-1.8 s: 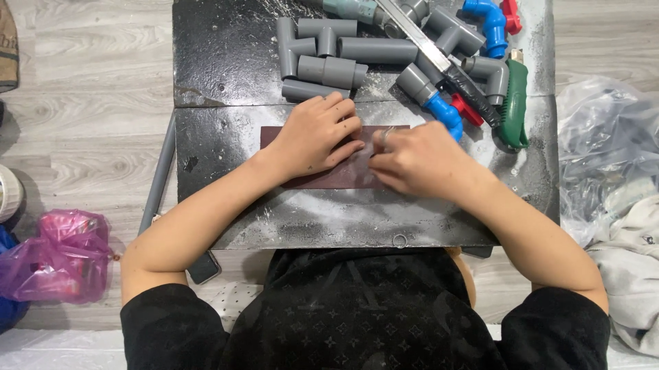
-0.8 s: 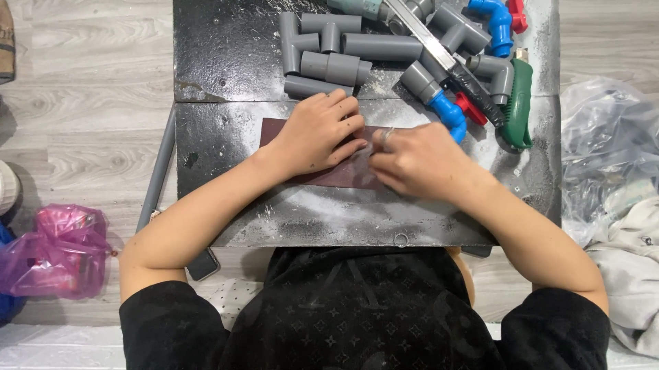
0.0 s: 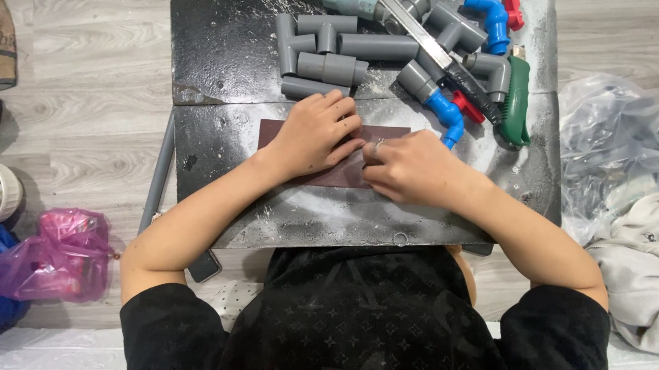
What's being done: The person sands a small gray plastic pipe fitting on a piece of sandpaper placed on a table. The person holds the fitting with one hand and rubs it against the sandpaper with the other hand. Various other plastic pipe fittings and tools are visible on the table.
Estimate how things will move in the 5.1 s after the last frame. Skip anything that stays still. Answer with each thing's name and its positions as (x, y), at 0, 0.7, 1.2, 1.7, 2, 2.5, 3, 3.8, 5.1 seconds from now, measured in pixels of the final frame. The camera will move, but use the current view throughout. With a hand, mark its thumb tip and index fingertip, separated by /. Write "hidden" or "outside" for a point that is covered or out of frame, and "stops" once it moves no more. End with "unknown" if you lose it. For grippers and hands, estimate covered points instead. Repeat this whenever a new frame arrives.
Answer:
dark red sandpaper sheet: (334, 155) (348, 146) (348, 146) (347, 145) (348, 145) (348, 147) (349, 145) (349, 145) (342, 145)
right hand: (372, 179)/(377, 177) (383, 162)/(391, 162) (386, 143)/(394, 141) (373, 161)/(381, 159) (378, 151)/(386, 145) (378, 152)/(387, 146) (376, 146)/(387, 138) (382, 141)/(387, 127) (379, 150)/(384, 144)

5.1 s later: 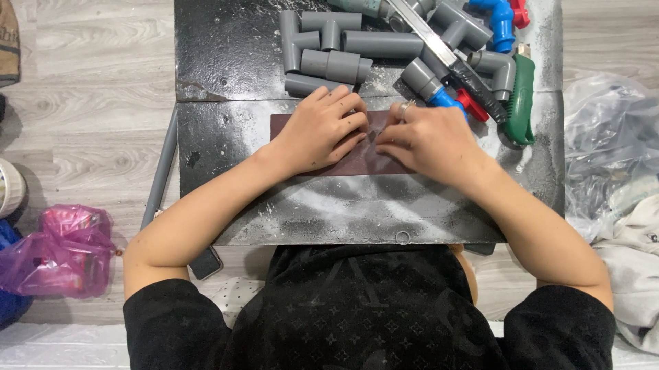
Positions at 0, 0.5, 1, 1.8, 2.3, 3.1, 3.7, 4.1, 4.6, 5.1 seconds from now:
small gray plastic pipe ring: (379, 143) (384, 139) (373, 160) (388, 136) (379, 145) (371, 158) (380, 142) (376, 149) (380, 137) (393, 130)
right hand: (382, 149)/(388, 144) (385, 145)/(395, 145) (372, 160)/(383, 165) (391, 140)/(399, 140) (381, 153)/(391, 154) (371, 157)/(386, 157) (379, 147)/(390, 144) (374, 153)/(385, 146) (379, 143)/(389, 140) (391, 136)/(406, 128)

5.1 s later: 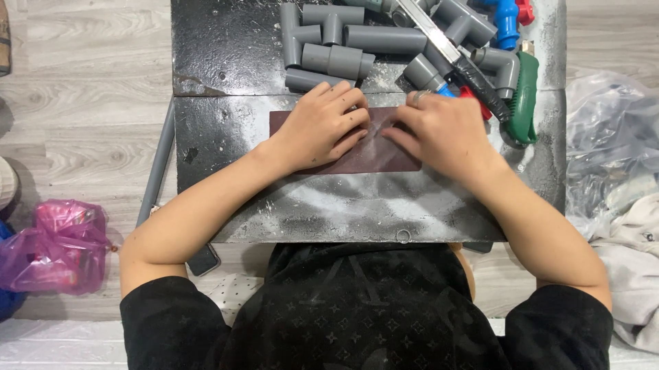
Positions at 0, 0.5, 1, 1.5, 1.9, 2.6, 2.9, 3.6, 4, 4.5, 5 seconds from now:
small gray plastic pipe ring: (392, 125) (373, 150) (386, 132) (375, 146) (372, 154) (374, 154) (371, 158) (371, 158) (374, 156) (384, 136) (372, 158)
right hand: (390, 131)/(405, 124) (370, 156)/(377, 146) (385, 134)/(396, 130) (372, 153)/(381, 146) (368, 160)/(376, 152) (373, 152)/(383, 149) (368, 161)/(378, 158) (368, 161)/(378, 157) (371, 160)/(381, 159) (385, 137)/(392, 131) (368, 161)/(377, 160)

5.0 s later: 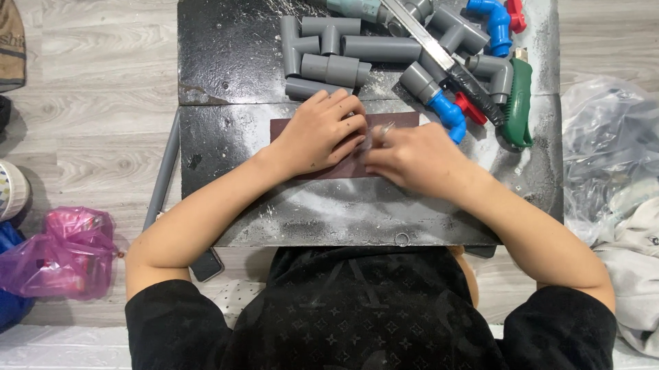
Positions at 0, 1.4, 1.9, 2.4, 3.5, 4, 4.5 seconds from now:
small gray plastic pipe ring: (370, 164) (370, 167) (380, 149) (373, 160) (396, 124) (396, 124) (387, 137)
right hand: (366, 167)/(375, 166) (367, 171)/(375, 168) (380, 150)/(390, 149) (371, 163)/(379, 160) (391, 128)/(399, 119) (396, 128)/(398, 120) (394, 138)/(397, 136)

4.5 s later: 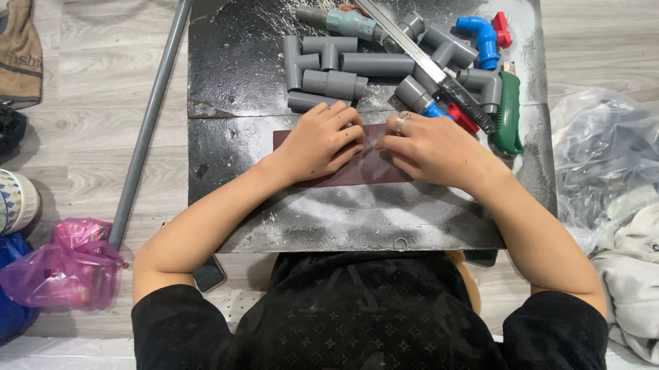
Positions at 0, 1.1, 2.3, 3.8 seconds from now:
right hand: (392, 152)/(394, 149) (383, 150)/(390, 159) (379, 149)/(387, 156) (381, 159)/(387, 159)

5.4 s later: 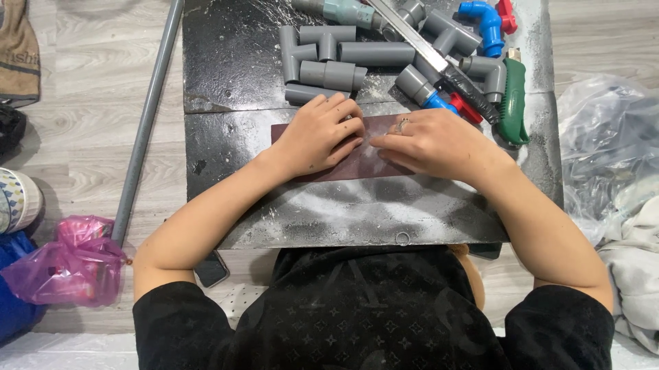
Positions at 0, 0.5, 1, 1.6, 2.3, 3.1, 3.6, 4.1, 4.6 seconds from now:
right hand: (380, 147)/(390, 148) (384, 137)/(385, 147) (382, 148)/(389, 150) (383, 139)/(383, 146) (385, 137)/(377, 140) (384, 148)/(386, 152) (384, 144)/(379, 146) stops

